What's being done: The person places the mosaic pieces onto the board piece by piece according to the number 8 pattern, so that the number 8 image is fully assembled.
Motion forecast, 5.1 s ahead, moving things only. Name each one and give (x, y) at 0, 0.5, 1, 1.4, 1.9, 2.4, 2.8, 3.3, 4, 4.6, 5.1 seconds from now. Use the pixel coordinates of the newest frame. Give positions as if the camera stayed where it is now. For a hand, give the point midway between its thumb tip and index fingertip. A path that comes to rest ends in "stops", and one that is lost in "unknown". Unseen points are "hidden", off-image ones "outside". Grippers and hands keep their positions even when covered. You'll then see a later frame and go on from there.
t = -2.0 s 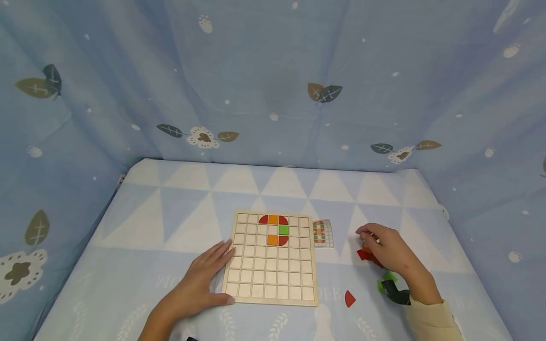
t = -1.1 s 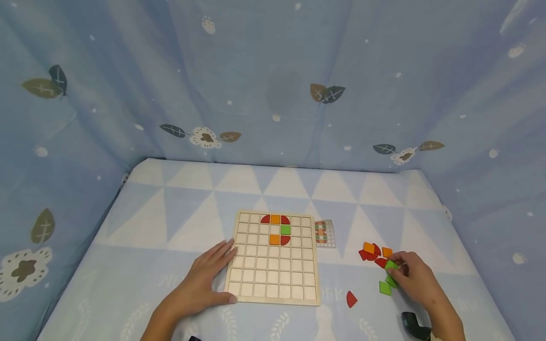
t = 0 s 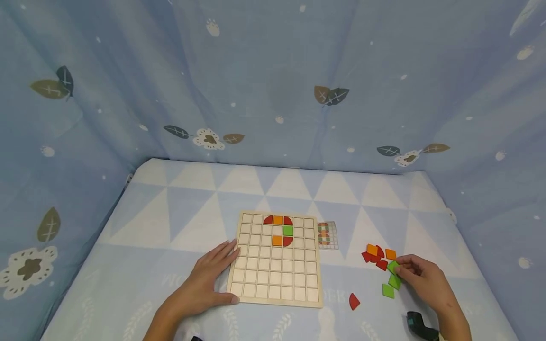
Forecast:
green square tile: (393, 268) (340, 248) (271, 218) (265, 229) stops
red quarter-circle tile: (354, 301) (354, 301) (354, 301) (354, 301) (354, 301) (354, 301) (354, 301) (354, 301) (355, 298) (330, 276) (288, 242)
right hand: (393, 264) (338, 246) (270, 218) (263, 226) (265, 227) (286, 231) (341, 235) (375, 267) (355, 303) (330, 277) (287, 242)

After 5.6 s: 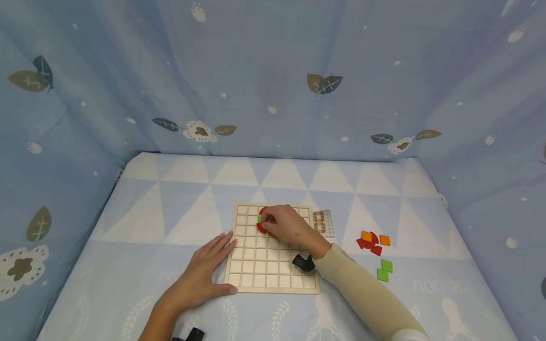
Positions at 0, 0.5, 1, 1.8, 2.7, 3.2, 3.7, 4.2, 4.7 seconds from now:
orange square tile: (366, 236) (366, 236) (366, 236) (366, 236) (365, 236) (364, 235) (365, 237) (343, 234) (297, 237)
right hand: (260, 226) (258, 230) (258, 231) (299, 235) (358, 231) (365, 240) (366, 242) (345, 238) (297, 240)

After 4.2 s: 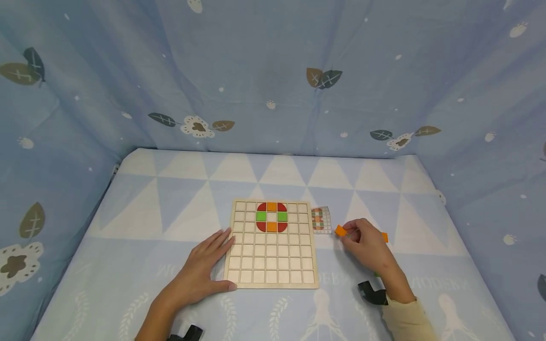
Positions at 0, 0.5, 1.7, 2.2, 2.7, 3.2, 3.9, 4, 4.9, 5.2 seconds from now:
orange square tile: (341, 231) (295, 234) (272, 237) stops
red quarter-circle tile: (359, 240) (359, 240) (359, 240) (359, 240) (359, 240) (360, 239) (360, 237) (360, 237) (344, 235) (321, 231)
right hand: (343, 235) (296, 237) (271, 240) (272, 239) (304, 230) (351, 230) (358, 241) (358, 240) (344, 235) (322, 231)

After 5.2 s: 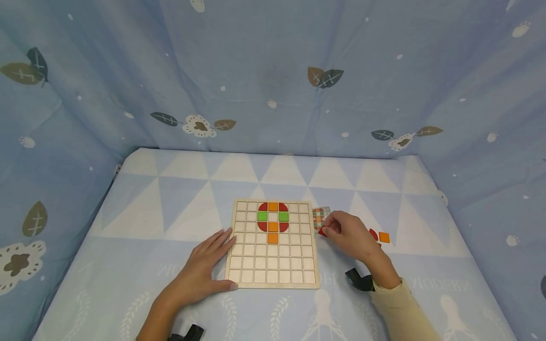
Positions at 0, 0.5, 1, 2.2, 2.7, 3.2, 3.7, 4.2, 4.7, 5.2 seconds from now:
red quarter-circle tile: (322, 231) (287, 236) (283, 239) stops
green square tile: (386, 263) (386, 263) (386, 263) (386, 263) (385, 262) (385, 261) (384, 261) (385, 258) (383, 256) (348, 246)
right hand: (323, 231) (286, 234) (280, 237) (299, 236) (353, 238) (377, 255) (383, 260) (381, 259) (379, 258) (347, 244)

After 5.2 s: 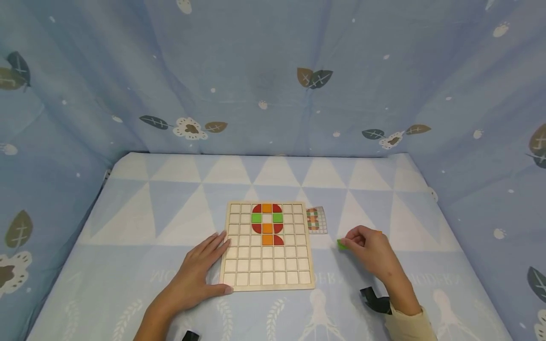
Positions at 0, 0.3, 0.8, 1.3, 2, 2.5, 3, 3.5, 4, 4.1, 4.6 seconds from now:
green square tile: (342, 244) (294, 250) (278, 252) stops
red quarter-circle tile: (366, 233) (366, 233) (366, 233) (366, 233) (366, 233) (366, 232) (365, 231) (361, 236) (332, 239) (319, 244) (281, 262)
right hand: (342, 243) (296, 249) (280, 250) (278, 249) (322, 234) (366, 233) (364, 234) (363, 236) (333, 240) (321, 244) (284, 259)

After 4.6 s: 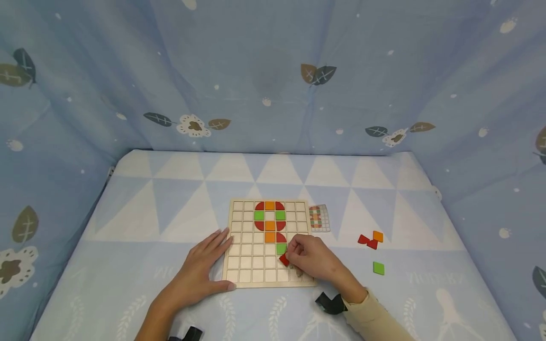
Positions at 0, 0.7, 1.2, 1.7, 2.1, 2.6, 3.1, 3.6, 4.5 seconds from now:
right hand: (286, 257) (287, 263) (283, 262) (282, 261) (282, 265) (314, 245) (357, 234) (376, 238) (376, 238)

